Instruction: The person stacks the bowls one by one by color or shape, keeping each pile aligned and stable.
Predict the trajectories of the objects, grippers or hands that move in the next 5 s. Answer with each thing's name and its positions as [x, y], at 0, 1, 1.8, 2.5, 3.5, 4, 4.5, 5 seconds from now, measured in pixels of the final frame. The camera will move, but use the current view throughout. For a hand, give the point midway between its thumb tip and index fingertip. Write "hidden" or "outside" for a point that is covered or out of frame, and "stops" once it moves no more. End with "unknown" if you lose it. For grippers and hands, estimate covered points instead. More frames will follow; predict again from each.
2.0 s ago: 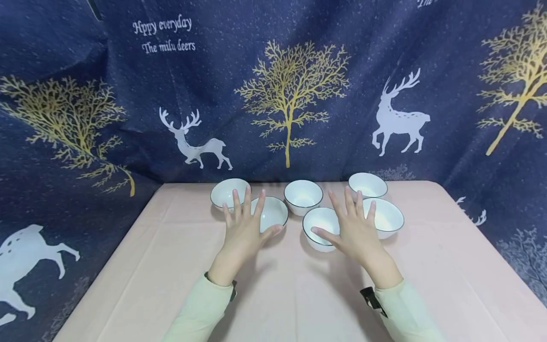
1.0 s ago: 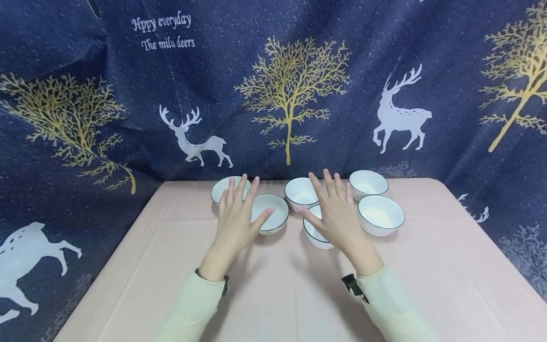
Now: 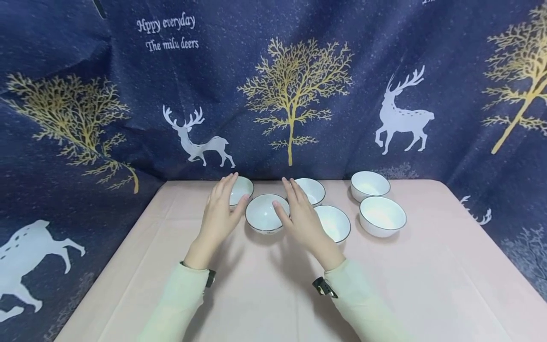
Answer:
white bowl with dark rim: [267, 215] [267, 215] [268, 214] [268, 213] [267, 215] [266, 219] [261, 224] [256, 233]
left hand: [241, 184] [240, 187] [245, 190] [245, 193] [242, 194] [240, 197] [234, 201] [230, 210]
right hand: [278, 190] [279, 204] [285, 212] [285, 212] [287, 216] [286, 218] [282, 221] [278, 229]

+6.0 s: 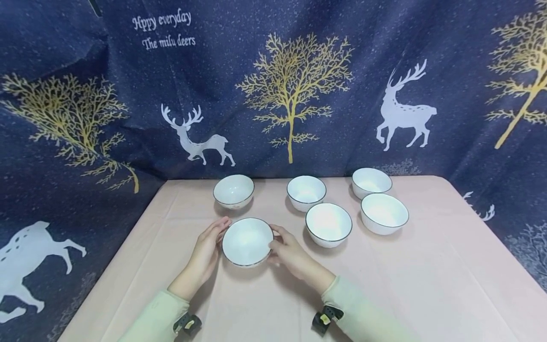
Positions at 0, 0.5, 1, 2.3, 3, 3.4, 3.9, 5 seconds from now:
left hand: [223, 222] [223, 220] [208, 203] [215, 194] [215, 196] [215, 197] [210, 198] [212, 201]

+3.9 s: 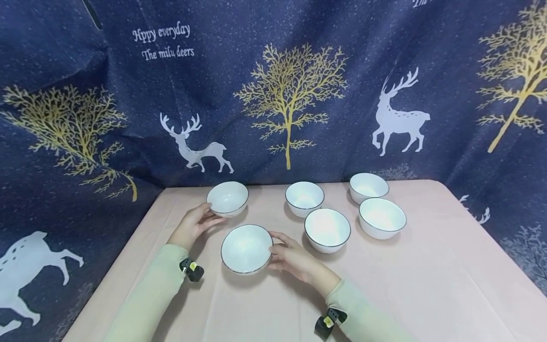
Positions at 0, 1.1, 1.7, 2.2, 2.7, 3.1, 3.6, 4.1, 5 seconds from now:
white bowl with dark rim: [247, 249] [247, 249] [247, 252] [247, 255] [248, 263] [247, 267] stops
white bowl with dark rim: [227, 199] [232, 203] [236, 216] [237, 224] [240, 233] [243, 236] [245, 238] [245, 241] [245, 244]
left hand: [208, 204] [211, 207] [212, 219] [211, 225] [215, 229] [218, 231] [220, 232] [221, 233] [223, 236]

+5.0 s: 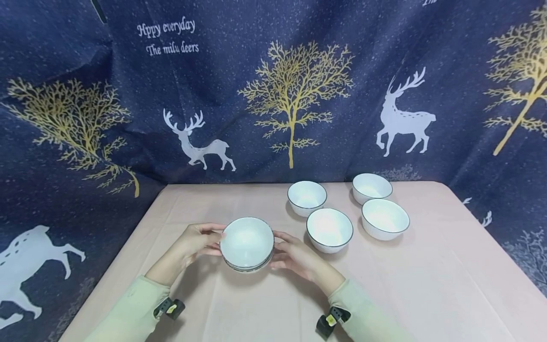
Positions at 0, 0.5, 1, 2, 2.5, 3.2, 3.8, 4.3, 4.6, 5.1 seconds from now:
left hand: [225, 234] [223, 234] [224, 233] [222, 235] [222, 235] [219, 230] [233, 218] [268, 211] [287, 206] [303, 214]
right hand: [271, 240] [271, 240] [271, 240] [273, 242] [275, 243] [289, 235] [319, 214] [351, 203] [357, 199] [356, 200]

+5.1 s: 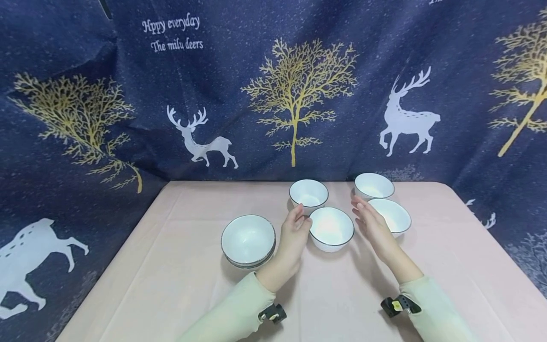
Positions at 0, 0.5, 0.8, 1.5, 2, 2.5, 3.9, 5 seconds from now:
white bowl with dark rim: [331, 229] [330, 229] [331, 230] [331, 229] [331, 229] [330, 229] [320, 247] [316, 252]
left hand: [305, 213] [306, 223] [309, 225] [311, 227] [311, 227] [310, 227] [298, 246] [290, 247]

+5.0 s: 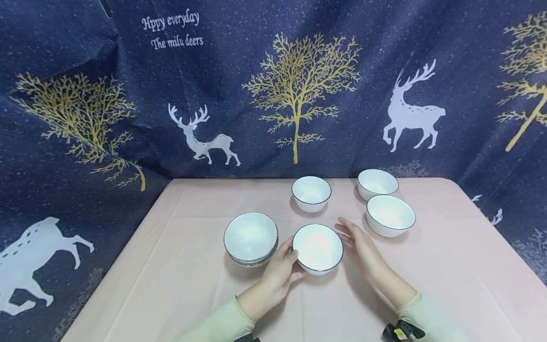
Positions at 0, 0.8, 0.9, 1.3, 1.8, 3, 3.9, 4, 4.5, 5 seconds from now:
right hand: [345, 221] [343, 193] [341, 192] [338, 187] [330, 187] [327, 189] [330, 190] [331, 188] [337, 186] [341, 188]

